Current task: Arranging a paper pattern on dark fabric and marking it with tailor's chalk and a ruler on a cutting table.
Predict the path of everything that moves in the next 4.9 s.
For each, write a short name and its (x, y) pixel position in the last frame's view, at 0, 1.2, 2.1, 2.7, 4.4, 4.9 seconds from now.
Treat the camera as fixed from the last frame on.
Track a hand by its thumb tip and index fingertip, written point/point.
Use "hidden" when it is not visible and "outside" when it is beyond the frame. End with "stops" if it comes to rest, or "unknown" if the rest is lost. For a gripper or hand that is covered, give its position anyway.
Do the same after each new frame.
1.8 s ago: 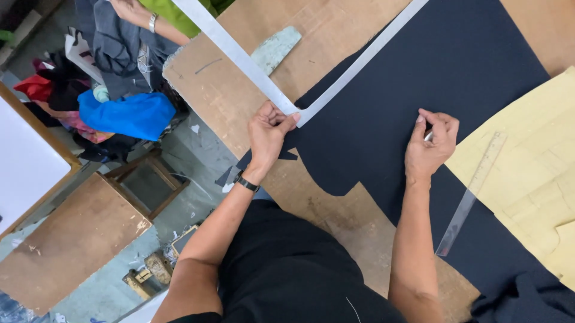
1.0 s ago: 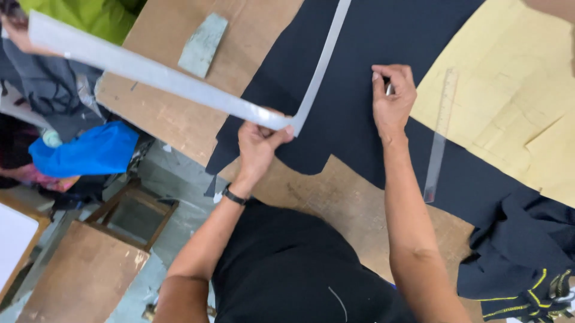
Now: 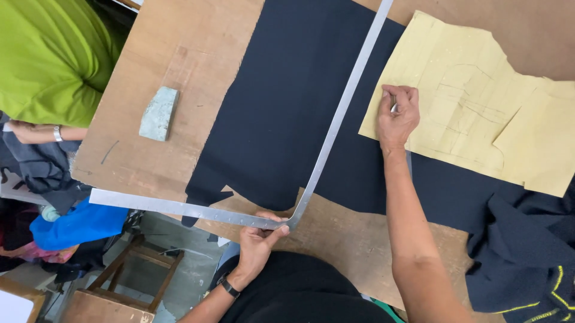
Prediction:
metal L-square ruler: (297, 216) (267, 209) (164, 84) outside hidden hidden
left hand: (288, 227)/(281, 222) (258, 218)/(253, 211) (159, 91)/(141, 65) outside unknown

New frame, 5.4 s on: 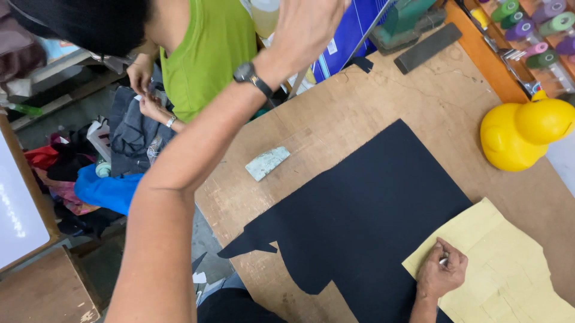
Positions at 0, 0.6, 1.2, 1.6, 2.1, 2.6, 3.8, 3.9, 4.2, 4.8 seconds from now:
metal L-square ruler: (297, 83) (351, 37) (283, 49) (295, 50) (314, 43) (307, 36) (344, 95) (344, 95) (344, 95) hidden
left hand: (344, 0)/(339, 4) (331, 46)/(331, 31) (323, 32)/(324, 34) (306, 31)/(307, 29) outside outside (336, 253)/(348, 221) (336, 255)/(346, 220) (335, 253)/(343, 218) (333, 245)/(339, 216)
right hand: (442, 247)/(438, 239) (442, 247)/(439, 238) (441, 246)/(438, 238) (441, 245)/(438, 237) (442, 245)/(442, 239) (440, 243)/(439, 236) outside outside outside outside

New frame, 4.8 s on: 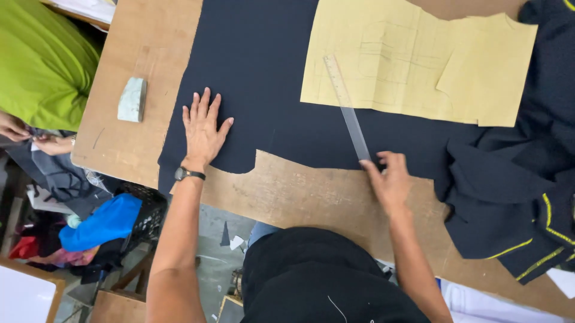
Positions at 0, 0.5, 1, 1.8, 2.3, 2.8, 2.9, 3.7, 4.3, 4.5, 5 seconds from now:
clear plastic straight ruler: (347, 109) (345, 107) (356, 146) (433, 86) (310, 114) (259, 147) (260, 144) (235, 148) (221, 155) stops
white tailor's chalk: hidden (374, 160) (399, 181) hidden hidden hidden (327, 156) (312, 147) (302, 170) (295, 180) (295, 178)
yellow paper pattern: (415, 61) (415, 61) (415, 61) (416, 44) (394, 45) stops
left hand: (235, 121)/(223, 96) (257, 152)/(242, 131) (249, 157)/(246, 146) (243, 154)/(243, 146) (241, 158)/(230, 146) (255, 152)/(226, 140) (269, 150)/(227, 137) (249, 151)/(207, 139) (211, 152)/(184, 141) (176, 145)/(157, 135) (168, 141)/(161, 139)
right hand: (368, 158)/(381, 155) (355, 156)/(366, 148) (378, 186)/(381, 170) (434, 98)/(437, 86) (337, 148)/(337, 134) (300, 148)/(301, 143) (310, 146)/(310, 142) (308, 146)/(307, 134) (292, 168)/(289, 168) (280, 186)/(284, 168) (281, 182)/(286, 170)

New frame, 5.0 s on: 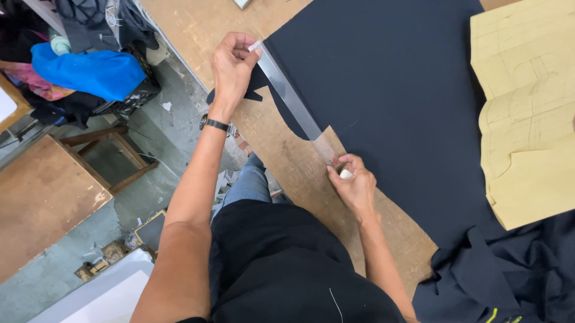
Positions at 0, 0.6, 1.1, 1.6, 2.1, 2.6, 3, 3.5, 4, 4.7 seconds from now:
clear plastic straight ruler: (295, 104) (305, 97) (303, 98) (323, 66) (304, 72) (298, 77) (296, 75) (296, 79) stops
white tailor's chalk: (346, 173) (361, 159) (365, 158) (368, 156) (372, 155) (354, 155) stops
left hand: (259, 51)/(255, 43) (303, 69)/(307, 50) (311, 113)/(314, 101) (323, 53)/(325, 46) (307, 74)/(293, 52) (309, 87)/(279, 44) (307, 83)/(280, 45) (303, 84)/(278, 47) (299, 82)/(277, 48) (298, 80)/(276, 47)
right hand: (331, 168)/(341, 160) (344, 154)/(354, 148) (374, 146)/(377, 142) (377, 140)/(375, 142) (362, 141)/(364, 139) (342, 139)/(347, 133) (341, 139)/(346, 135) (339, 141)/(343, 138) stops

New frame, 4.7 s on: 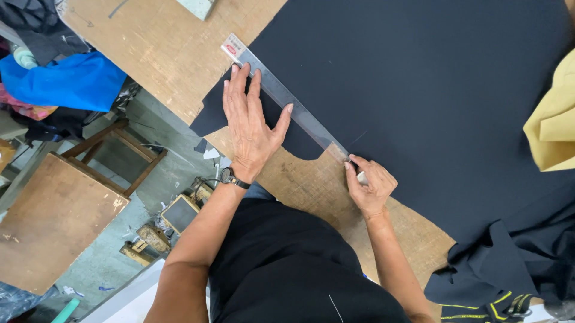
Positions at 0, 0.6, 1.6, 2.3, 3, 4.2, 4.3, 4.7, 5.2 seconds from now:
left hand: (292, 103)/(259, 71) (290, 104)/(258, 74) (288, 104)/(258, 76) (289, 104)/(259, 76) (288, 103)/(259, 75) (288, 104)/(261, 76) (288, 103)/(261, 76) (287, 103)/(260, 76) (303, 111)/(259, 76)

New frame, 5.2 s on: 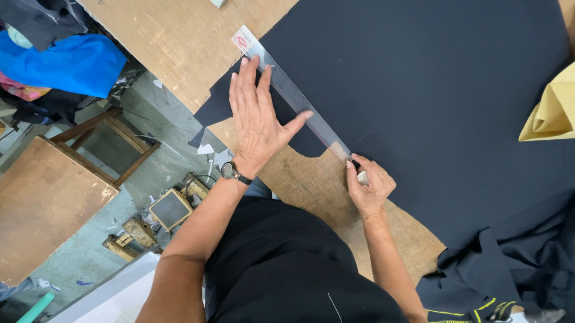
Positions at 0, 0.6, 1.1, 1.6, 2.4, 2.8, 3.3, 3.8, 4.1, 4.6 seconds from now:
clear plastic straight ruler: (293, 94) (293, 96) (293, 97) (292, 96) (295, 96) (296, 97) (292, 94) (296, 100) (296, 101) (299, 118)
white tailor's chalk: (363, 178) (362, 148) (337, 131) (304, 90) (358, 158) (358, 147) (329, 124) (276, 42) (352, 186) (336, 209)
left hand: (310, 106)/(269, 67) (315, 116)/(264, 69) (314, 116)/(267, 67) (313, 115)/(267, 65) (315, 115)/(269, 65) (316, 115)/(270, 65) (315, 115)/(269, 64) (314, 118)/(270, 65) (314, 122)/(274, 72) (299, 151)/(272, 121)
right hand: (351, 159)/(354, 157) (361, 152)/(372, 126) (337, 133)/(334, 124) (305, 89)/(302, 89) (355, 160)/(353, 156) (360, 148)/(360, 138) (325, 120)/(323, 118) (276, 45)/(274, 35) (341, 159)/(351, 159) (324, 194)/(331, 192)

